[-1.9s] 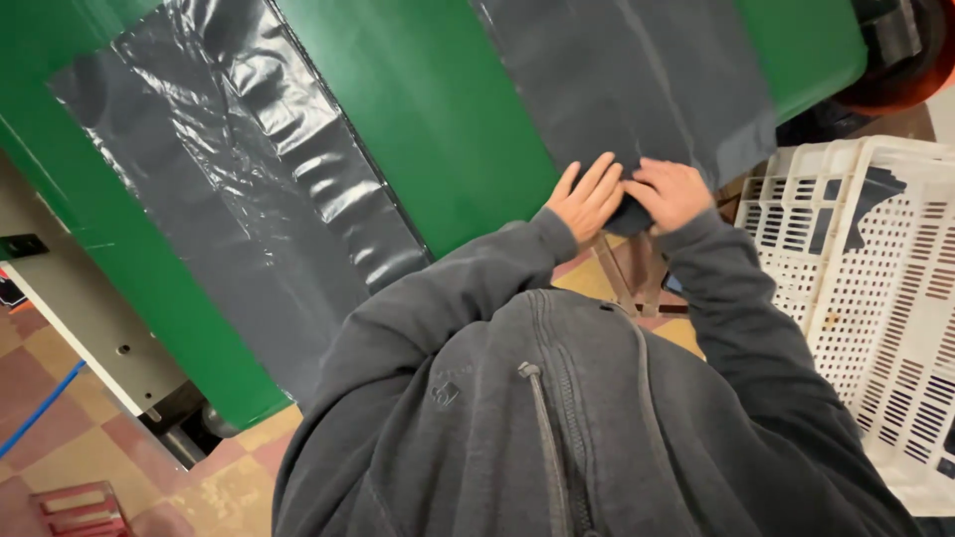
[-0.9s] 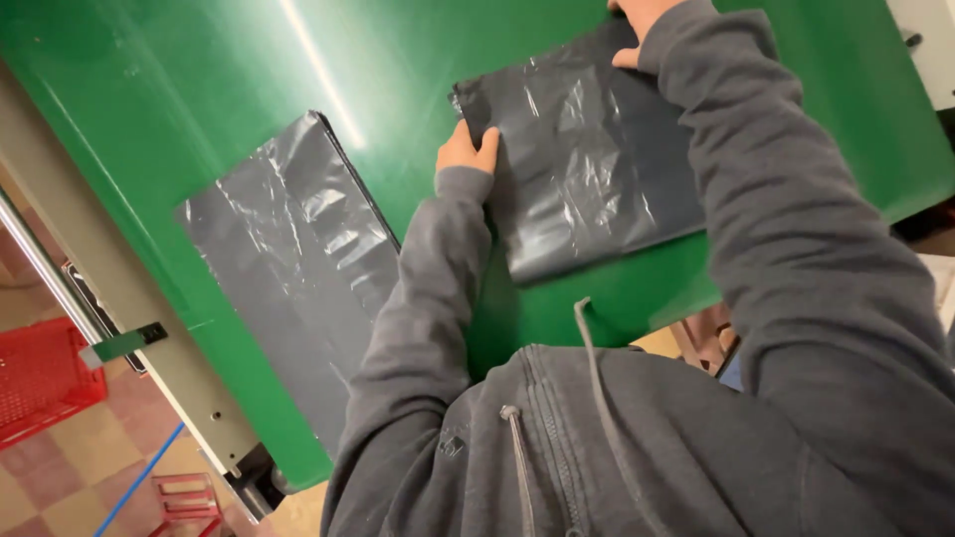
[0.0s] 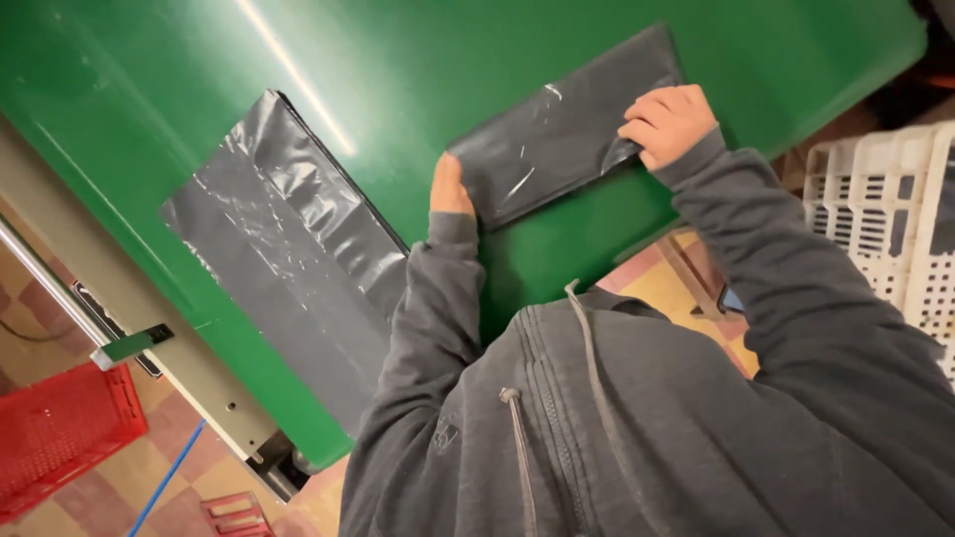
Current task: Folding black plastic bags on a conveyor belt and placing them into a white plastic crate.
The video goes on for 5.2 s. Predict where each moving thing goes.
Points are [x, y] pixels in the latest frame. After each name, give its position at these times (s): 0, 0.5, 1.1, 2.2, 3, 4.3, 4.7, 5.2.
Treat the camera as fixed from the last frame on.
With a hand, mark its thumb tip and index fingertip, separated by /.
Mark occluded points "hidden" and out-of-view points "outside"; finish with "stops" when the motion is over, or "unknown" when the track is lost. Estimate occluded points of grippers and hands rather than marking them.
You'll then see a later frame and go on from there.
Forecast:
black plastic bag bundle: [564, 131] [600, 143] [593, 170] [517, 243] [517, 243] [517, 243] [517, 243] [495, 317]
black plastic bag bundle: [286, 251] [286, 251] [286, 251] [312, 350] [317, 236] [310, 344] [313, 320] [497, 271]
left hand: [453, 164]/[463, 144] [557, 232]/[549, 227] [555, 167]/[526, 166] [375, 467]/[362, 447] [229, 262]/[211, 257] [299, 362]/[316, 360] [285, 333]/[265, 335] [442, 271]/[417, 247]
right hand: [640, 137]/[627, 127] [576, 239]/[558, 214] [630, 182]/[627, 177] [449, 408]/[427, 409] [286, 146]/[269, 104] [366, 374]/[345, 372] [353, 319]/[357, 315] [526, 266]/[540, 237]

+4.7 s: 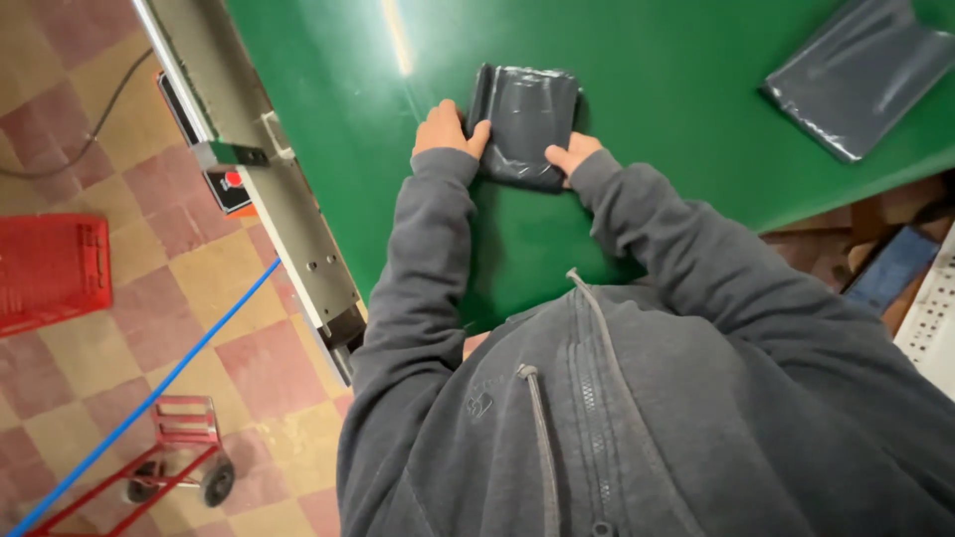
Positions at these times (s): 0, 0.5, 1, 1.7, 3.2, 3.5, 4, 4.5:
black plastic bag bundle: [858, 78] [811, 147] [841, 132] hidden hidden hidden hidden hidden
black plastic bag bundle: [525, 125] [822, 100] [849, 92] hidden outside stops
left hand: [493, 125]/[463, 124] [765, 83]/[768, 38] [839, 64]/[822, 26] outside [796, 254]/[772, 258] [821, 273]/[791, 265] [815, 249]/[847, 197] [893, 202]/[924, 158]
right hand: [548, 150]/[547, 152] [818, 130]/[856, 100] [869, 101]/[910, 92] unknown

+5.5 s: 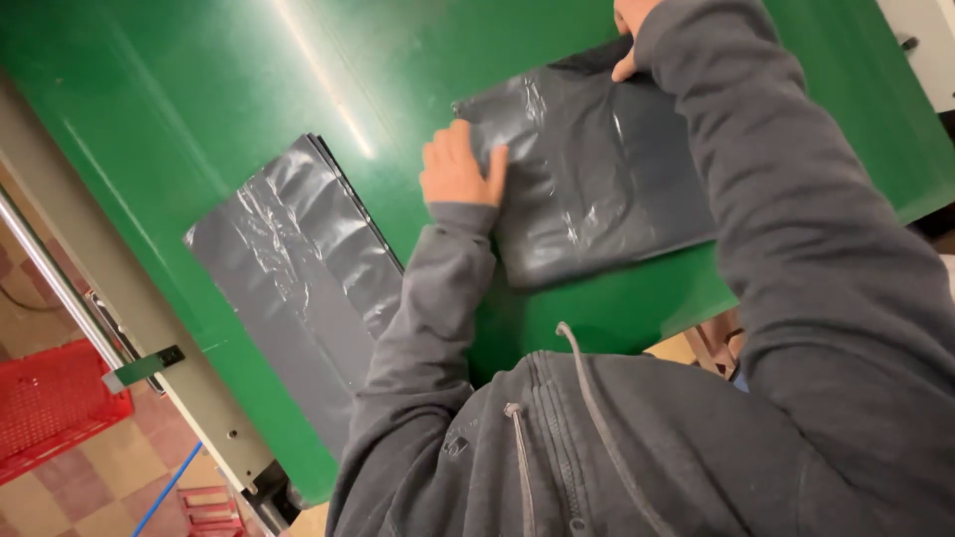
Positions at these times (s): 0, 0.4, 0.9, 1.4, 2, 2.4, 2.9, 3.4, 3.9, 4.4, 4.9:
black plastic bag bundle: [589, 167] [583, 188] [607, 198] [593, 205] [479, 286] stops
black plastic bag bundle: [298, 276] [298, 276] [298, 276] [298, 276] [298, 276] [244, 396] [239, 353] [278, 264] [228, 313] [210, 338] [267, 323]
left hand: [505, 149]/[469, 130] [448, 161]/[511, 152] [533, 255]/[522, 231] [545, 182]/[544, 203] [449, 362]/[416, 318] [298, 451]/[277, 433] [207, 397]/[203, 381] [203, 244]/[198, 244] [157, 304]/[215, 276] [231, 380]/[211, 370] [258, 328]/[274, 328]
right hand: [614, 75]/[622, 22] [650, 137]/[648, 128] [610, 253]/[600, 224] [617, 241]/[611, 226] [518, 332]/[518, 300] [360, 427]/[327, 421] [371, 302]/[366, 287] [284, 190]/[267, 153] [272, 283]/[255, 288] [294, 336]/[270, 329] [323, 344]/[312, 333]

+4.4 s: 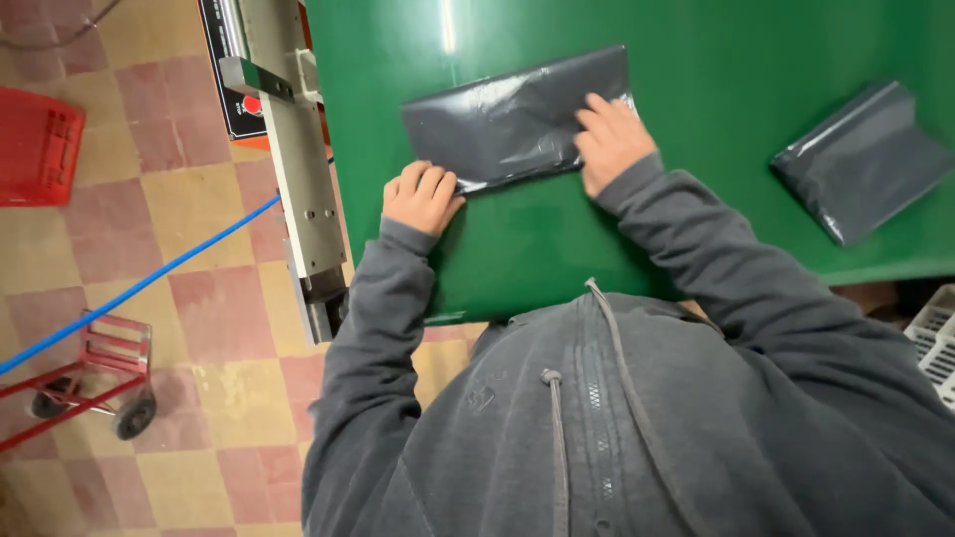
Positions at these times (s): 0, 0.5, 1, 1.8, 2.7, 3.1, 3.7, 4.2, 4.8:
black plastic bag bundle: [862, 161] [862, 161] [862, 161] [834, 176] [928, 511] [892, 434] hidden hidden hidden
black plastic bag bundle: [518, 122] [530, 144] [594, 142] [863, 138] outside outside hidden hidden hidden
left hand: [460, 199]/[451, 177] [489, 155]/[492, 164] [563, 128]/[555, 119] [831, 113]/[802, 89] [891, 287]/[898, 268] [876, 294]/[888, 283] [752, 267]/[752, 257] [556, 263]/[551, 270] [721, 273]/[731, 231]
right hand: [585, 160]/[571, 140] [557, 196]/[543, 181] [602, 174]/[615, 168] [878, 156]/[951, 131] outside [911, 440]/[937, 442] [803, 310]/[809, 306] [790, 182]/[782, 194] [841, 227]/[826, 220]

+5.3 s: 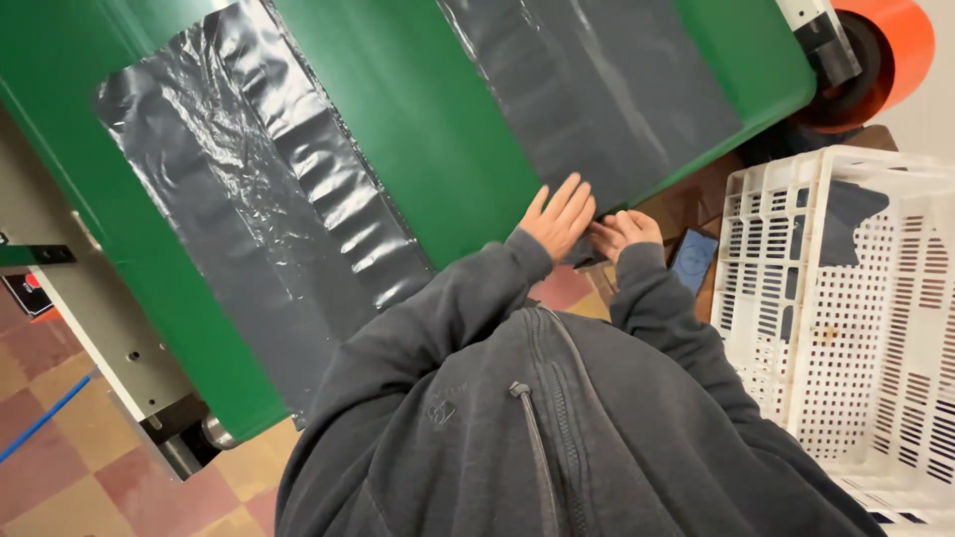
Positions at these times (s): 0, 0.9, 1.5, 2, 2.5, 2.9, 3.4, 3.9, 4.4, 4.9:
black plastic bag bundle: [597, 97] [536, 82] [485, 49] [466, 60] [542, 60] [560, 56] [573, 106] [565, 100] [583, 109] [583, 109]
black plastic bag bundle: [261, 201] [261, 201] [261, 201] [261, 201] [261, 201] [261, 201] [261, 201] [261, 201] [141, 341] [158, 344]
left hand: [573, 227]/[586, 197] [404, 47]/[435, 52] [371, 34]/[344, 25] [385, 72]/[429, 68] [448, 104]/[422, 79] [497, 152]/[494, 132] [516, 90]/[510, 115] [517, 105]/[496, 102] [320, 387]/[289, 347] [264, 398]/[258, 379]
right hand: [624, 215]/[625, 209] [637, 29]/[656, 4] unknown

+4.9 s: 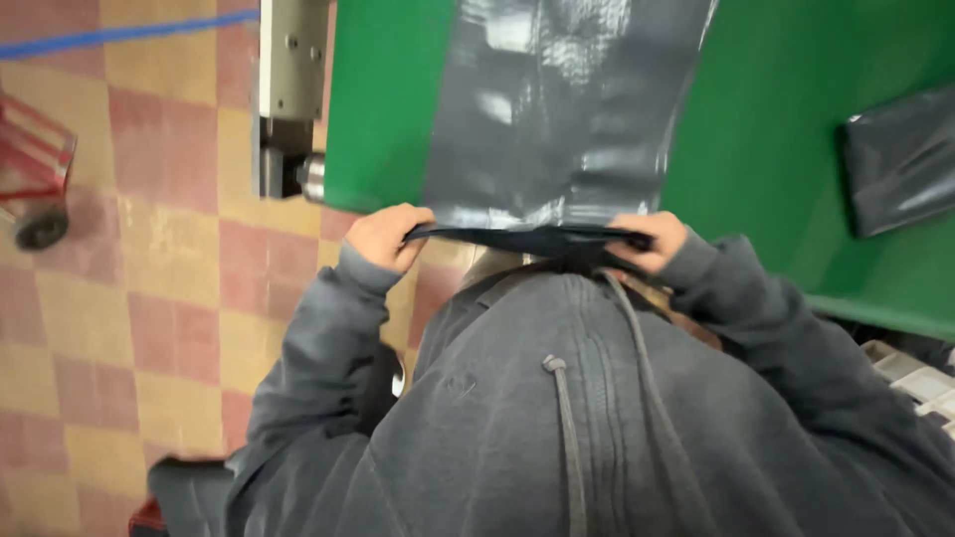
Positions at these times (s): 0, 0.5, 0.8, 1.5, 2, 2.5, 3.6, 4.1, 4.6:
black plastic bag bundle: [903, 161] [903, 161] [903, 161] [903, 161] [903, 161] [903, 161] [899, 148] [854, 495] hidden
black plastic bag bundle: [560, 127] [600, 14] [582, 17] [558, 13] [594, 40] [595, 44] [903, 92] [909, 497] [937, 356]
left hand: [424, 224]/[431, 203] outside outside outside [538, 139]/[539, 127] [584, 1]/outside [928, 97]/[952, 74] outside [812, 155]/[804, 144]
right hand: [614, 248]/[607, 228] outside outside [634, 49]/[626, 34] [545, 144]/[525, 120] [602, 94]/[600, 102] outside [911, 510]/[935, 502] [945, 452]/[954, 460]

